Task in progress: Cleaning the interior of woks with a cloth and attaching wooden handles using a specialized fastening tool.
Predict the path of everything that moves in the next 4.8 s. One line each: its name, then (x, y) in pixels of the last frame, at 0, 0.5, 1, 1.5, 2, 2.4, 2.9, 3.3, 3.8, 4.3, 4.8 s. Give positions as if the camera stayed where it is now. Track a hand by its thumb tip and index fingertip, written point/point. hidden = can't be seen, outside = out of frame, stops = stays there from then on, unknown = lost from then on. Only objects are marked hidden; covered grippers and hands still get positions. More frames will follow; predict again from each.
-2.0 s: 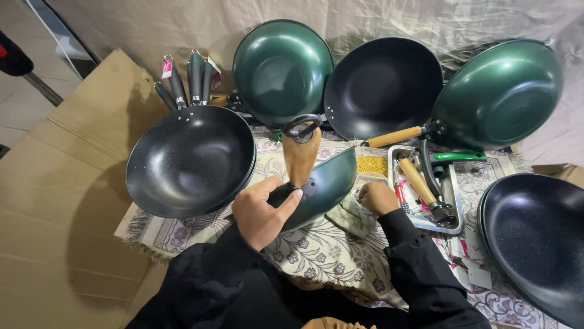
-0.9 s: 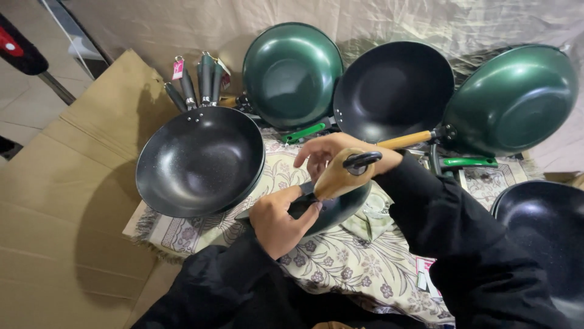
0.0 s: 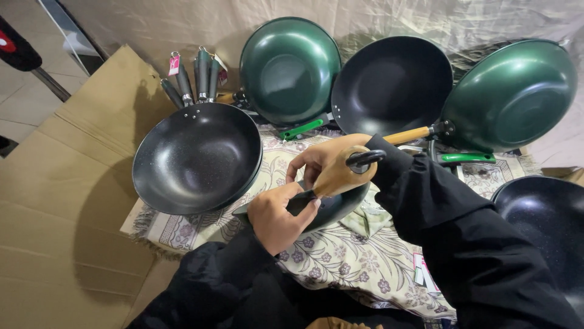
green wok with wooden handle: (328, 209) (332, 205) (333, 200) (335, 203) (326, 209) (314, 197) (317, 185) (310, 176) (313, 165) stops
left hand: (316, 199)/(301, 209) (316, 196)/(301, 207) (315, 194)/(301, 204) (317, 196)/(302, 205) (316, 198)/(300, 208) (326, 208)/(304, 208) (334, 212)/(315, 210) (329, 206)/(318, 206) (315, 195)/(310, 201) (317, 195)/(307, 206) (319, 196)/(308, 208)
right hand: (315, 195)/(290, 193) (315, 192)/(293, 194) (312, 192)/(288, 188) (315, 188)/(282, 182) (327, 203)/(298, 163) (322, 198)/(307, 172) (340, 199)/(323, 168) (334, 194)/(333, 153) (372, 193)/(371, 187) (370, 200)/(366, 195) (373, 201)/(369, 191)

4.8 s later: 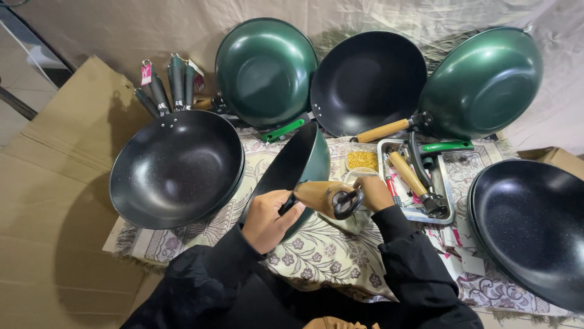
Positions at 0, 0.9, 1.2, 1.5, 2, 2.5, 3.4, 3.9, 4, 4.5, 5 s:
right hand: (361, 196)/(356, 187) (350, 195)/(358, 194) (353, 191)/(361, 191) (352, 187)/(360, 184) (327, 197)/(334, 196) (316, 200)/(322, 199) (315, 198)/(332, 194) (320, 201)/(334, 195) (319, 203)/(332, 196) (319, 206)/(330, 200) (313, 207)/(322, 200)

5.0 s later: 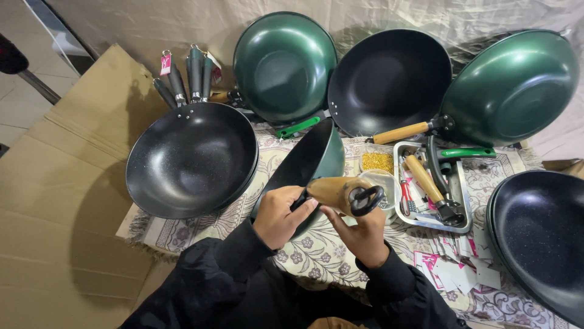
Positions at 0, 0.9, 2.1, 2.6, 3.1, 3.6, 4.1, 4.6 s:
right hand: (324, 206)/(334, 199) (333, 203)/(341, 194) (323, 200)/(334, 192) (338, 198)/(341, 198) (329, 204)/(333, 197) (337, 200)/(337, 197) (330, 200)/(335, 196) (332, 199)/(335, 195)

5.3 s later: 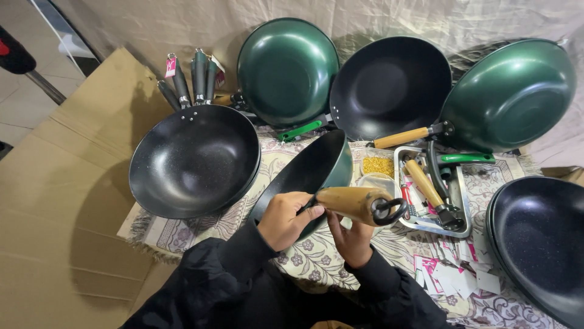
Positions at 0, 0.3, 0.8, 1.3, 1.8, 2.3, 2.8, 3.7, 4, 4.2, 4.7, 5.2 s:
left hand: (321, 204)/(317, 213) (322, 202)/(318, 213) (325, 203)/(320, 213) (324, 201)/(326, 202) (326, 205)/(330, 203) (325, 203)/(328, 201) (324, 204)/(328, 201) (326, 206)/(330, 201) (326, 208)/(329, 203) (329, 214)/(331, 208) (331, 214)/(322, 214) (321, 209)/(311, 214)
right hand: (327, 207)/(337, 201) (330, 207)/(334, 205) (327, 206)/(337, 198) (338, 204)/(339, 202) (346, 212)/(337, 204) (336, 206)/(334, 203) (345, 205)/(331, 200) (339, 218)/(331, 209) (335, 205)/(352, 187) (327, 206)/(335, 179) (331, 199)/(335, 189) (338, 192)/(346, 173)

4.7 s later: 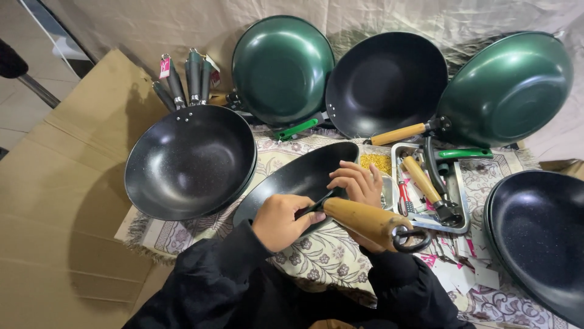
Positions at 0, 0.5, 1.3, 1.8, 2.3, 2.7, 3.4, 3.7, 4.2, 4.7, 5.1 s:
left hand: (326, 212)/(317, 213) (317, 208)/(306, 213) (308, 197)/(300, 210) (309, 198)/(298, 214) (310, 200)/(300, 215) (310, 201)/(301, 215) (313, 205)/(303, 218) (311, 204)/(302, 217) (312, 204)/(302, 216) (311, 203)/(301, 216) (316, 209)/(310, 215)
right hand: (326, 197)/(331, 188) (334, 190)/(341, 171) (383, 156)/(388, 154) (337, 140)/(345, 140) (327, 152)/(338, 148) (349, 147)/(354, 141) (324, 190)/(321, 189) (324, 190)/(321, 191) (319, 189)/(320, 191) (328, 189)/(322, 189) (330, 194)/(326, 191)

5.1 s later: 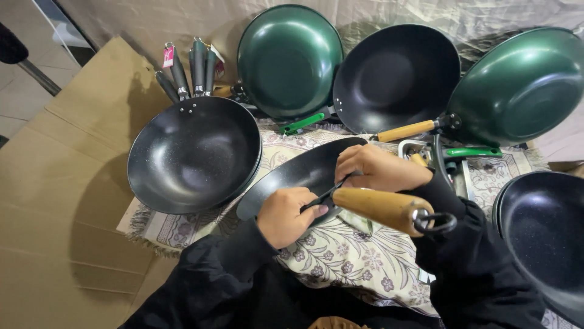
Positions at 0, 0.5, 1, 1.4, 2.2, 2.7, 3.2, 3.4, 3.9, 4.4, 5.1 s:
green wok with wooden handle: (303, 179) (301, 180) (300, 180) (301, 171) (301, 166) stops
left hand: (326, 203)/(319, 209) (326, 210)/(329, 195) (324, 211)/(332, 200) (320, 200)/(327, 187) (317, 190)/(325, 180) stops
right hand: (341, 188)/(336, 185) (332, 197)/(333, 191) (346, 175)/(347, 163) (372, 177)/(372, 171) (368, 194)/(371, 193) (368, 190)/(369, 189) (369, 189)/(373, 186) (369, 190)/(371, 190) (369, 191)/(370, 191) (377, 185)/(378, 185) (335, 197)/(340, 182)

